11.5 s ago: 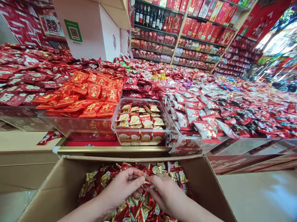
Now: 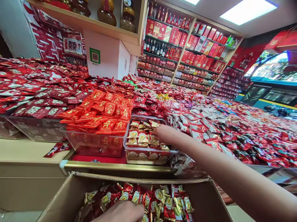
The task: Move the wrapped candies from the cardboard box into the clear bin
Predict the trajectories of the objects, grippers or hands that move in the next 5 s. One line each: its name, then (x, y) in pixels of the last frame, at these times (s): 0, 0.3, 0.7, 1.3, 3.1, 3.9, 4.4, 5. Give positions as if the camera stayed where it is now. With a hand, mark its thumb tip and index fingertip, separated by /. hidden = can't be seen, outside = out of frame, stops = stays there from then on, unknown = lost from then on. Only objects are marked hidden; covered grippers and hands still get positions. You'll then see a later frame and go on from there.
red and gold wrapped candy: hidden (152, 203) (153, 202) (138, 137) hidden hidden hidden hidden
red and gold wrapped candy: hidden hidden hidden hidden hidden (153, 205) (156, 192) (154, 126)
right hand: (156, 136)/(157, 138) (155, 166)/(155, 167) (154, 203)/(156, 204) (144, 135)/(140, 135) outside (160, 198)/(159, 202) (166, 197)/(166, 171) (161, 132)/(158, 131)

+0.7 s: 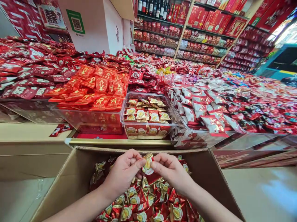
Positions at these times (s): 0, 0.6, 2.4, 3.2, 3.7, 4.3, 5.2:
red and gold wrapped candy: (149, 167) (132, 112) hidden hidden hidden hidden hidden
red and gold wrapped candy: hidden hidden hidden (150, 169) (152, 160) (148, 99) hidden
left hand: (147, 160)/(142, 163) (143, 165)/(143, 163) (146, 181)/(147, 178) (153, 168)/(158, 167) (148, 171)/(149, 153) (138, 160)/(140, 155) (143, 169)/(147, 166)
right hand: (150, 168)/(152, 169) (138, 110)/(134, 111) (147, 204)/(140, 198) (156, 165)/(156, 167) (160, 163)/(162, 143) (156, 105)/(152, 104) (139, 120)/(135, 120)

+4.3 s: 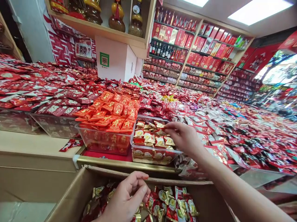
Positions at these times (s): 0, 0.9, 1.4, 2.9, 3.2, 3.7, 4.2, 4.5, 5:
left hand: (148, 187)/(149, 181) (151, 198)/(155, 195) (153, 207)/(160, 209) (148, 219)/outside (148, 216)/outside outside (139, 210)/(143, 204) (141, 219)/(145, 191) (164, 210)/(170, 214)
right hand: (167, 132)/(164, 131) (149, 143)/(145, 142) (150, 137)/(146, 135) (153, 142)/(149, 141) (153, 137)/(151, 137) (154, 204)/(153, 194) (152, 206)/(147, 197) (150, 200)/(148, 200) (164, 188)/(164, 200)

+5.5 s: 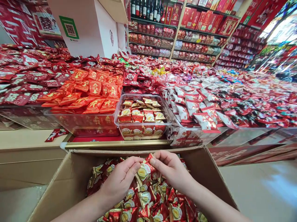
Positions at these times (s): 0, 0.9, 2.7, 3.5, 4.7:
red and gold wrapped candy: (145, 169) (144, 115) hidden hidden hidden
red and gold wrapped candy: hidden hidden hidden (151, 160) (145, 115)
left hand: (142, 162)/(147, 163) (138, 116)/(144, 114) (141, 177)/(143, 174) (148, 160)/(153, 160) (142, 115)/(147, 118)
right hand: (151, 159)/(152, 166) (148, 113)/(145, 114) (145, 196)/(141, 185) (156, 164)/(154, 160) (156, 116)/(152, 116)

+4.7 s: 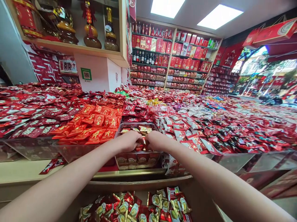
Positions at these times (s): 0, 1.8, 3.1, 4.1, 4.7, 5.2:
red and gold wrapped candy: hidden (148, 212) (162, 141) (150, 139) (151, 139) hidden
left hand: (139, 144)/(144, 147) (149, 217)/(157, 202) (149, 143)/(152, 141) (145, 143)/(148, 146) (147, 144)/(150, 144) outside
right hand: (151, 145)/(148, 145) outside (166, 143)/(164, 139) (154, 139)/(152, 139) (155, 139)/(153, 139) unknown

